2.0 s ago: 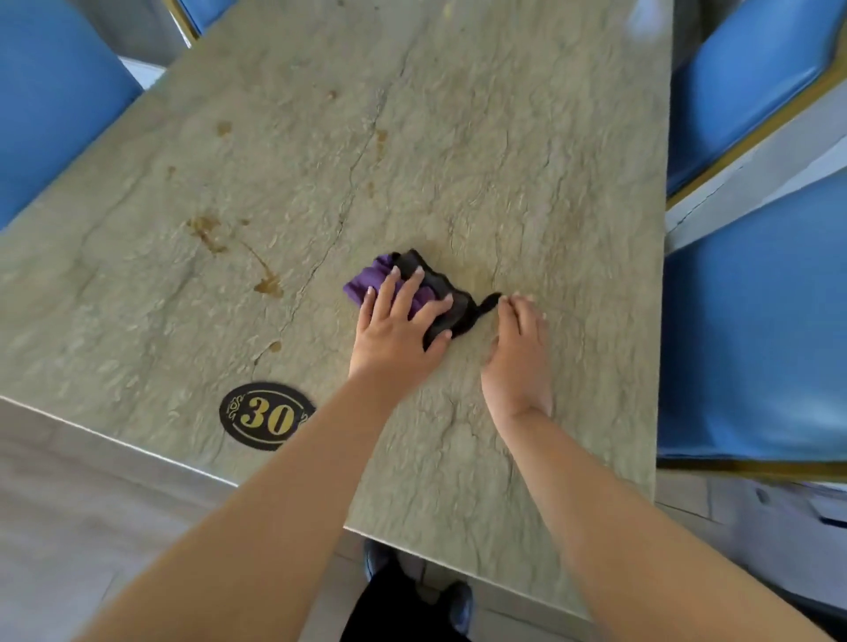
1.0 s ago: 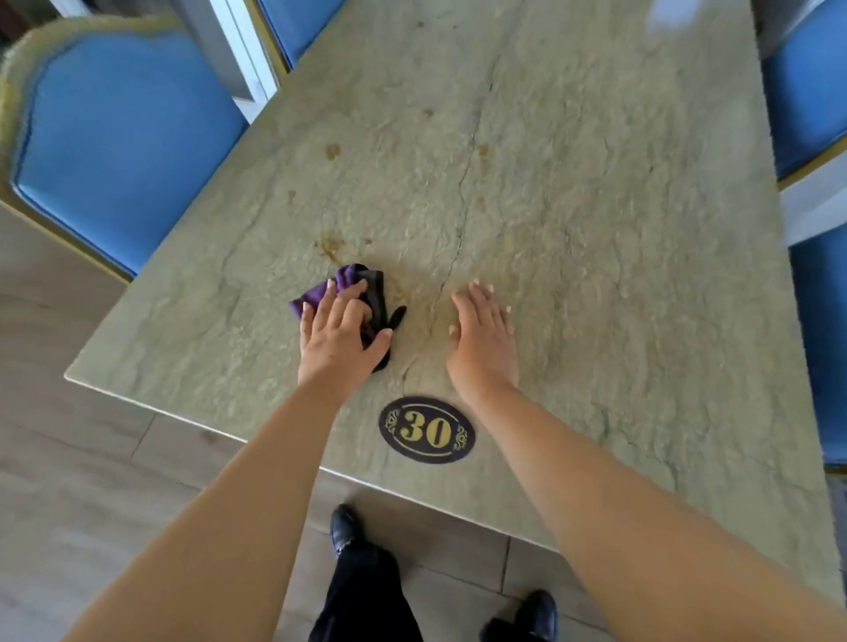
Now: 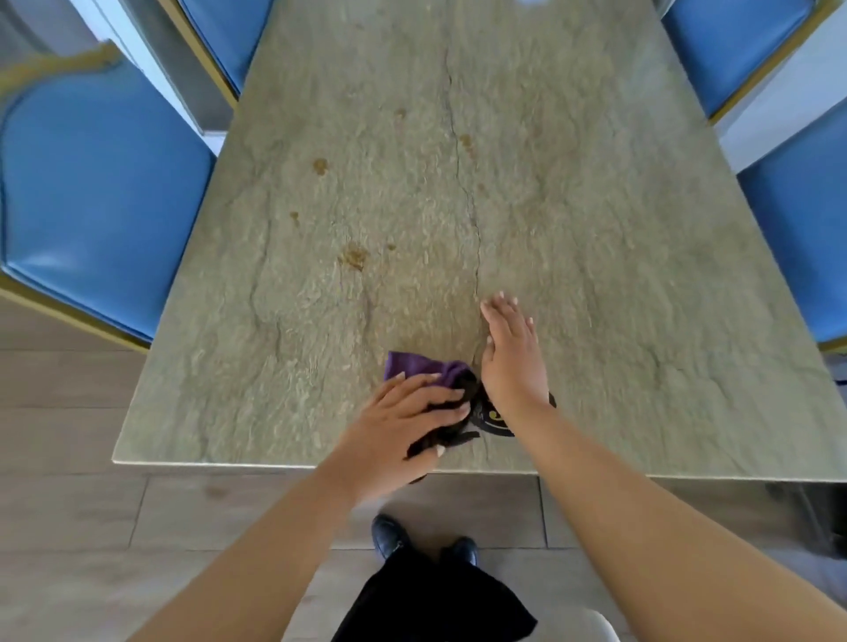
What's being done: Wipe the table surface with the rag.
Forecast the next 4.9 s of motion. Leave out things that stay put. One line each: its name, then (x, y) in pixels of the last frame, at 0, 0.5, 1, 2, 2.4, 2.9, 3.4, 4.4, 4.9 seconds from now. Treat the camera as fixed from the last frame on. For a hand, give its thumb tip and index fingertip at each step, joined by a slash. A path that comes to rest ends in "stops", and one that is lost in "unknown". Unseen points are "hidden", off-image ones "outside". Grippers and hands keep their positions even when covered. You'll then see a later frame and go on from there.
purple and black rag: (430, 390) (415, 398) (265, 362) (274, 277) (355, 299) (397, 272) (439, 244) (459, 173) (482, 198)
left hand: (441, 446)/(466, 410) (443, 443)/(448, 393) (312, 381)/(301, 338) (306, 315)/(317, 275) (342, 335)/(381, 317) (392, 310)/(425, 289) (439, 280)/(470, 261) (394, 179)/(403, 153) (389, 178)/(406, 163)
right hand: (497, 335)/(490, 296) (474, 364)/(463, 323) (383, 365)/(380, 321) (373, 328)/(378, 300) (439, 289)/(452, 264) (490, 258)/(493, 232) (506, 263)/(508, 235) (432, 169)/(445, 145) (458, 186)/(480, 164)

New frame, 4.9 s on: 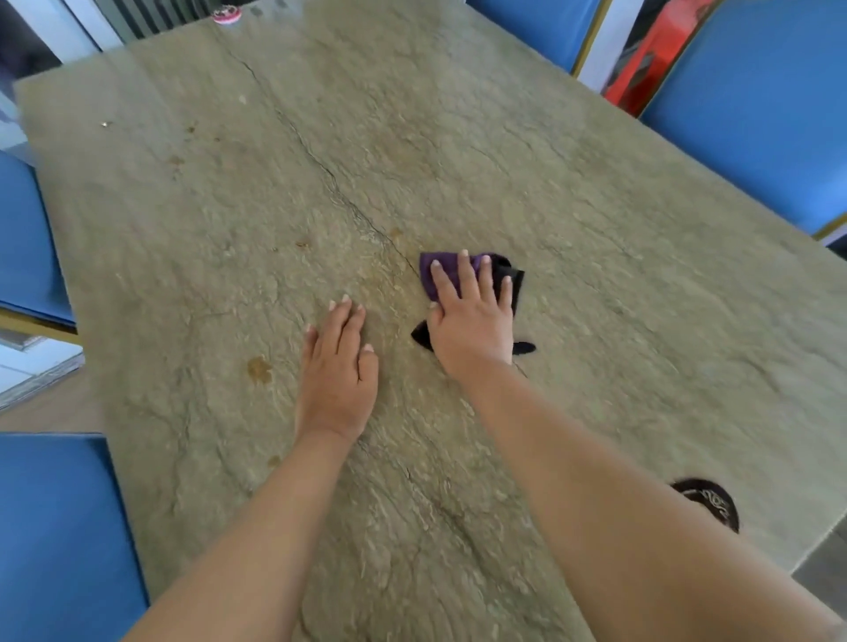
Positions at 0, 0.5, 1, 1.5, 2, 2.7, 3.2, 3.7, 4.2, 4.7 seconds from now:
purple and black rag: (470, 297) (507, 492) (418, 585) (258, 638) outside (210, 485) (175, 411) (212, 496) (264, 545) (254, 347)
left hand: (363, 345)/(359, 307) (341, 416)/(348, 365) (270, 492)/(246, 413) (269, 495)/(249, 415) (253, 498)/(245, 409) (172, 411)/(232, 306) (208, 341)/(239, 314) (217, 356)/(242, 312) (232, 340)/(254, 298) (202, 291)/(238, 284)
right hand: (437, 299)/(441, 260) (461, 481)/(495, 431) (381, 595)/(399, 523) outside/(232, 597) outside/(299, 614) (179, 512)/(194, 449) (130, 439)/(153, 387) (168, 513)/(198, 453) (222, 501)/(301, 488) (227, 336)/(269, 300)

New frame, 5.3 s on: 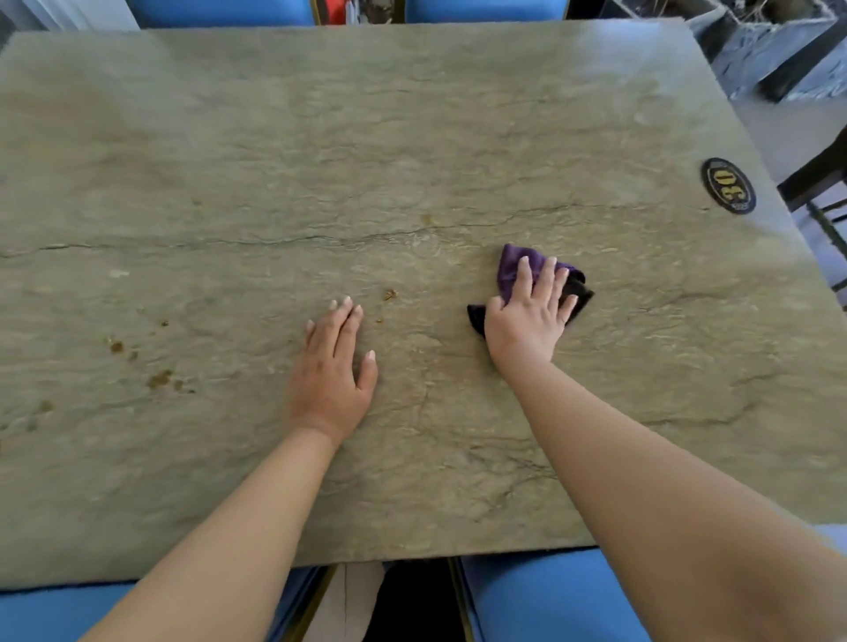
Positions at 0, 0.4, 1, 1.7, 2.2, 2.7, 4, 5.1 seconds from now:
purple and black rag: (535, 290) (435, 269) (434, 258) (341, 239) (365, 263) (372, 403) (314, 333) (291, 279)
left hand: (367, 351)/(355, 311) (349, 349)/(324, 313) (319, 291)/(309, 271) (298, 278)/(272, 249) (305, 277)/(280, 248) (302, 343)/(309, 313) (251, 341)/(245, 302) (242, 341)/(244, 307)
right hand: (504, 299)/(533, 257) (415, 280)/(424, 233) (408, 262)/(417, 220) (349, 249)/(308, 241) (375, 268)/(333, 264) (384, 412)/(338, 406) (323, 339)/(279, 336) (291, 286)/(249, 271)

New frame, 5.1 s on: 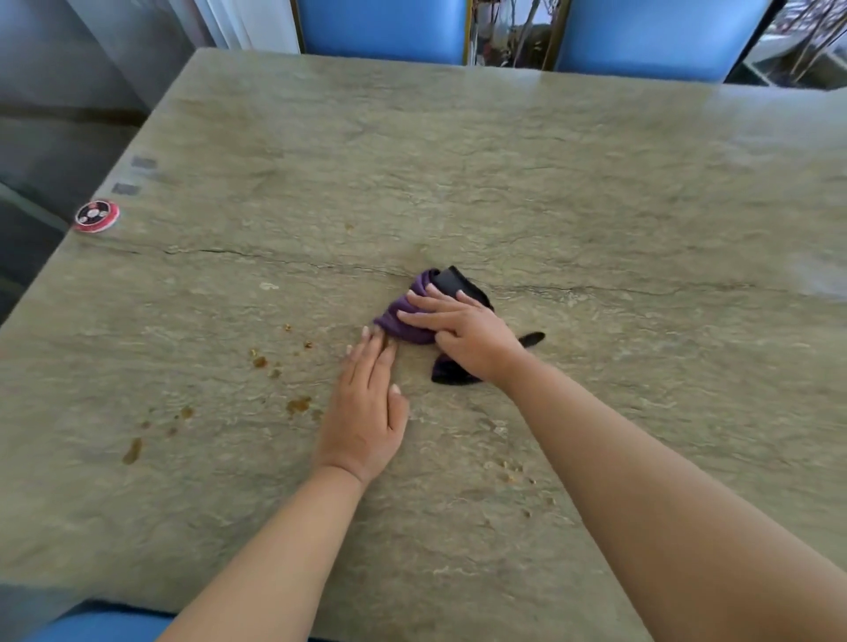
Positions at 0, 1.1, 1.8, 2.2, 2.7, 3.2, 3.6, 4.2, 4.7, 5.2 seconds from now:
purple and black rag: (441, 322) (423, 373) (397, 331) (363, 278) (401, 186) (295, 225) (224, 254) (140, 291) (205, 276) (281, 268)
left hand: (391, 382)/(389, 343) (361, 372)/(391, 357) (404, 375)/(417, 340) (360, 298)/(399, 267) (414, 193)/(431, 172) (304, 236)/(325, 211) (223, 270)/(256, 242) (143, 309)/(172, 272) (219, 291)/(240, 253) (297, 281)/(314, 246)
right hand: (440, 329)/(399, 306) (430, 447)/(425, 418) (429, 446)/(440, 402) (381, 338)/(410, 307) (407, 296)/(444, 277) (329, 283)/(355, 252) (314, 261)/(340, 235) (246, 271)/(261, 241) (293, 291)/(291, 266) (324, 343)/(334, 303)

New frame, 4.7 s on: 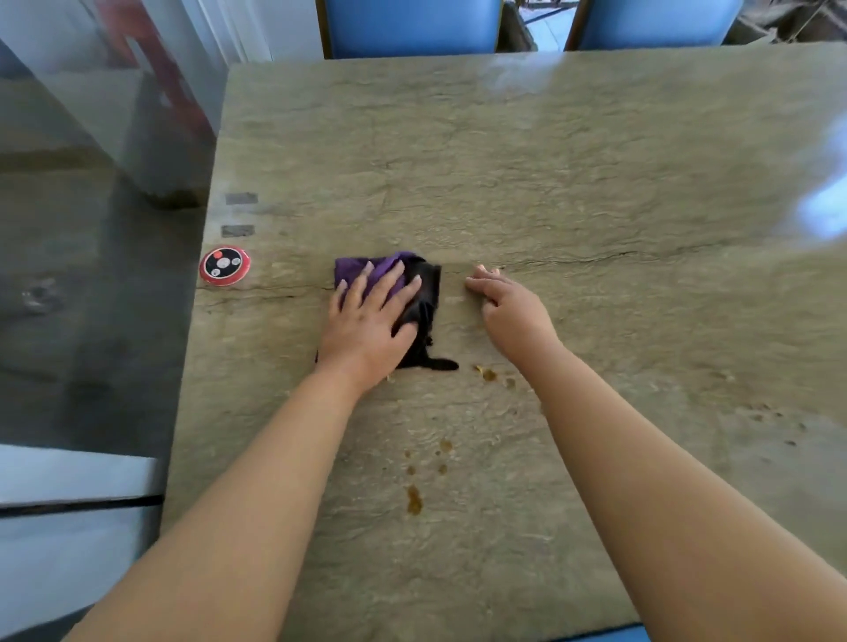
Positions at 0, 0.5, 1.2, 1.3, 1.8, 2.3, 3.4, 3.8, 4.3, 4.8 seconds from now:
purple and black rag: (386, 304) (455, 280) (470, 317) (446, 308) (329, 292) (294, 356) (364, 460) (489, 439) (514, 452) (538, 546)
left hand: (412, 316)/(414, 273) (481, 289)/(481, 250) (273, 433)/(246, 399) (277, 442)/(250, 401) (271, 445)/(240, 395) (225, 529)/(198, 492) (294, 522)/(283, 459) (326, 524)/(314, 456) (327, 524)/(329, 457) (404, 550)/(398, 470)
right hand: (492, 298)/(469, 275) (548, 341)/(531, 301) (417, 309)/(465, 271) (392, 307)/(425, 263) (296, 304)/(297, 257) (284, 365)/(249, 326) (354, 486)/(318, 439) (453, 442)/(469, 382) (491, 469)/(482, 410) (547, 581)/(498, 533)

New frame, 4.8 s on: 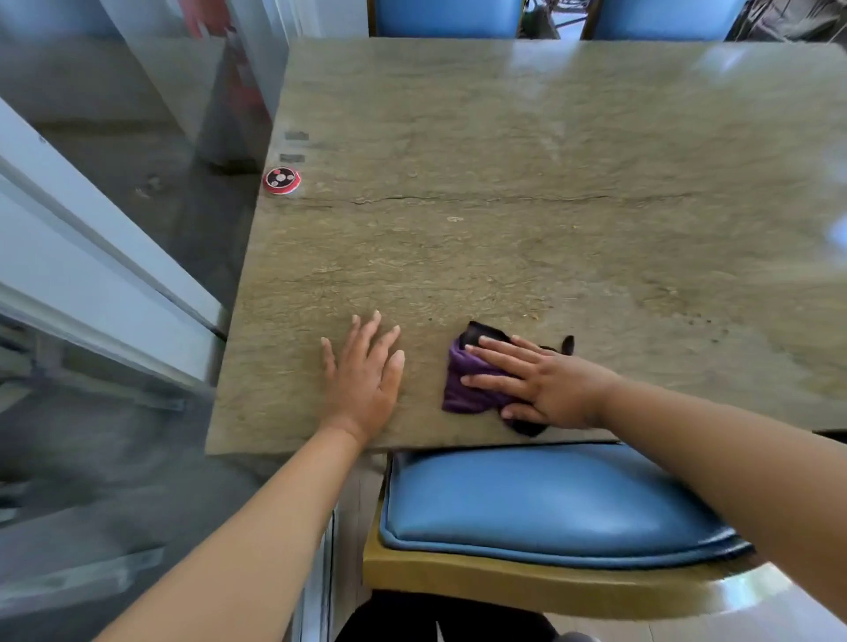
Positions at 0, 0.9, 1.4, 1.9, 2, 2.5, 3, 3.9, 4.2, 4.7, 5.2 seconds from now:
purple and black rag: (495, 376) (628, 320) (601, 293) (671, 258) (663, 249) (594, 274) (588, 318) (614, 374) (599, 369) (633, 292) (620, 281)
left hand: (396, 353)/(398, 323) (529, 287)/(517, 261) (518, 293)/(510, 267) (551, 282)/(538, 252) (551, 284)/(536, 253) (546, 280)/(524, 248) (544, 280)/(530, 253) (598, 322)/(602, 290) (612, 388)/(633, 367) (657, 308)/(654, 275) (639, 294)/(630, 262)
right hand: (500, 403)/(468, 369) (594, 325)/(610, 292) (585, 307)/(582, 273) (657, 263)/(669, 219) (645, 251)/(664, 213) (592, 281)/(559, 267) (585, 320)/(546, 305) (658, 355)/(629, 341) (771, 333)/(771, 307) (749, 340)/(786, 314) (793, 331)/(782, 313)

